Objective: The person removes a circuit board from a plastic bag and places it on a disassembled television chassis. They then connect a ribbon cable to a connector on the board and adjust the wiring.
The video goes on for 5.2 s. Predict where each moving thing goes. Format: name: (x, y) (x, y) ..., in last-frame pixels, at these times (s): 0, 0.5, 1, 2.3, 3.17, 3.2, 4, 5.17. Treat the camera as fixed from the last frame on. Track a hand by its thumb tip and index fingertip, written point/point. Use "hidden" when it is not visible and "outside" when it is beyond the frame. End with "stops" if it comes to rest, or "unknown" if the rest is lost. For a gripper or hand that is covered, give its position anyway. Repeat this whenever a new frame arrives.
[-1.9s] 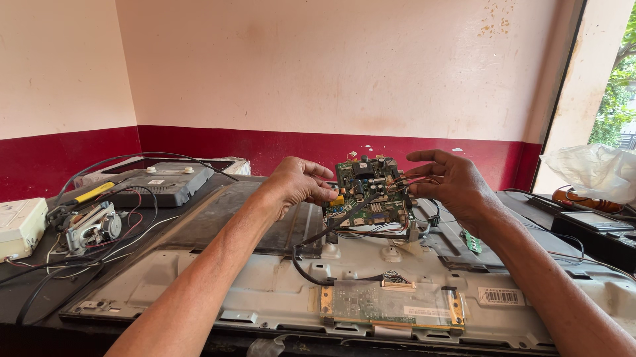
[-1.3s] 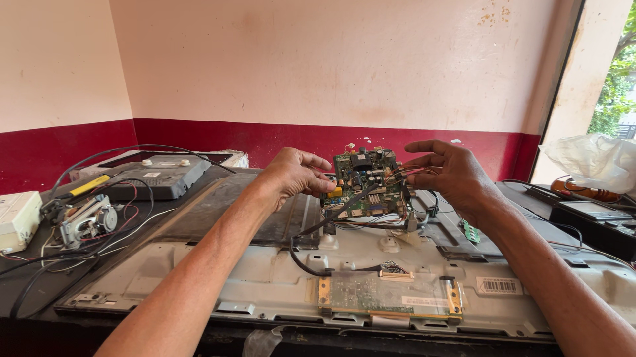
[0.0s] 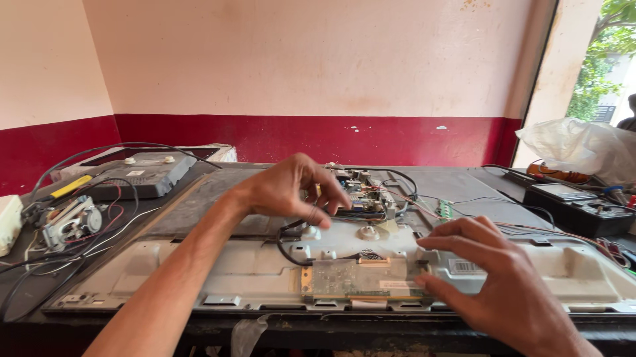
black cable with white connector: (279, 242) (279, 242) (279, 250) (281, 259) stops
clear plastic cover film: (366, 280) (366, 280) (366, 288) (359, 304) stops
left hand: (330, 223)/(343, 205) (354, 256)/(372, 235) (343, 255)/(382, 254) (362, 259)/(386, 265) (366, 254)/(371, 258) (367, 255)/(371, 258) (363, 252)/(370, 254) (353, 247)/(363, 248)
right hand: (419, 283)/(420, 244) (421, 290)/(425, 258) (400, 301)/(405, 286) (389, 321)/(393, 296) (390, 321)/(394, 296) unknown

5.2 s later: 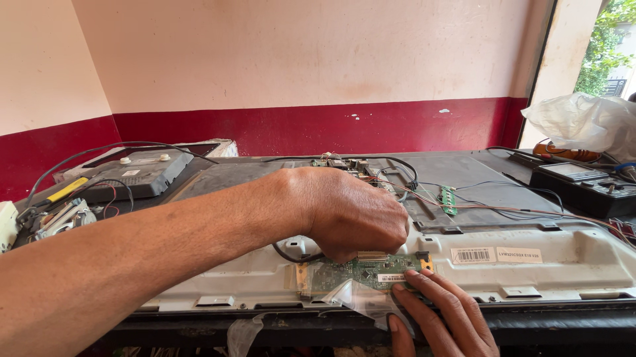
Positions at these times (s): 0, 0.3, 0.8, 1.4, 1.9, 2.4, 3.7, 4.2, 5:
black cable with white connector: (279, 252) (278, 251) (345, 231) (435, 139) (402, 169) stops
clear plastic cover film: (362, 297) (362, 296) (357, 302) (355, 308) (368, 282) stops
left hand: (353, 242)/(364, 242) (353, 243)/(364, 244) (375, 163)/(385, 169) (383, 119)/(376, 122) (350, 149)/(347, 129) (311, 149)/(309, 139) (304, 158)/(307, 150) (336, 148)/(333, 152) (370, 186)/(361, 156)
right hand: (396, 313)/(400, 288) (395, 313)/(400, 289) (388, 318)/(395, 294) (382, 323)/(391, 298) (441, 311)/(437, 292) (568, 276)/(570, 263) outside unknown

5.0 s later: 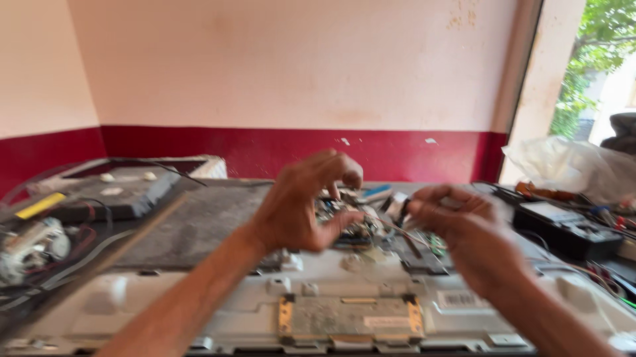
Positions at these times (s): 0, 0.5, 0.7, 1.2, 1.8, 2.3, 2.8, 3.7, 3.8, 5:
white flat ribbon cable with black stripes: (393, 202) (371, 229) (372, 235) (371, 236) (372, 222) (372, 221) (372, 221) (367, 233) stops
left hand: (361, 220)/(353, 190) (354, 260)/(365, 229) (358, 260)/(371, 234) (359, 261)/(374, 235) (362, 251)/(352, 243) (354, 245)/(351, 242) (351, 243)/(354, 240) (358, 252)/(375, 228) (357, 250)/(375, 226) (360, 252)/(386, 229)
right hand: (419, 209)/(415, 203) (389, 225)/(389, 218) (388, 228)/(389, 220) (389, 229)/(390, 220) (394, 224)/(396, 217) (394, 222)/(398, 218) (393, 224)/(397, 218) (393, 239)/(382, 213) (392, 244)/(380, 208) (388, 239)/(383, 195)

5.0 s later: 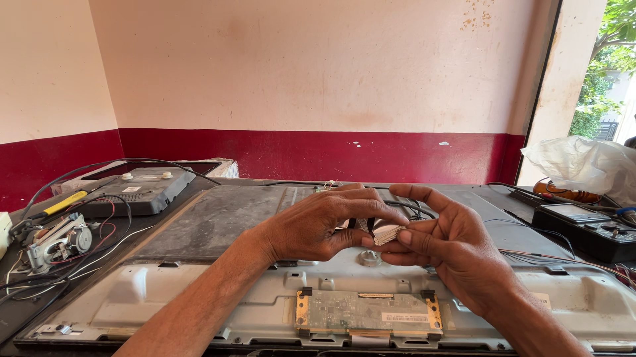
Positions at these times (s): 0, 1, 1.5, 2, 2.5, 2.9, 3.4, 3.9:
white flat ribbon cable with black stripes: (380, 228) (376, 225) (375, 226) (375, 226) (372, 228) (370, 232) (371, 239) (369, 255)
left hand: (375, 246)/(402, 224) (370, 248)/(399, 223) (370, 251)/(396, 226) (370, 251)/(396, 225) (367, 255)/(394, 229) (365, 260)/(391, 232) (365, 264)/(391, 237) (356, 279)/(388, 256)
right hand: (403, 233)/(397, 192) (403, 237)/(398, 189) (402, 237)/(394, 192) (403, 237)/(394, 193) (403, 238)/(396, 195) (401, 242)/(395, 196) (399, 239)/(394, 205) (393, 256)/(387, 229)

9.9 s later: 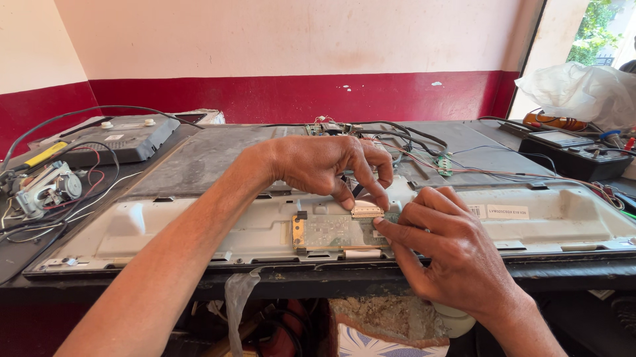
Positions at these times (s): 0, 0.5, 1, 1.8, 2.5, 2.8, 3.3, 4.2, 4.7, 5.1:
left hand: (350, 221)/(392, 210) (351, 220)/(391, 211) (353, 214)/(386, 211) (354, 210)/(386, 212) (356, 211)/(389, 214) (359, 213)/(392, 216) (358, 208)/(391, 214) (356, 210)/(389, 215) (355, 202)/(394, 216) (358, 209)/(395, 217)

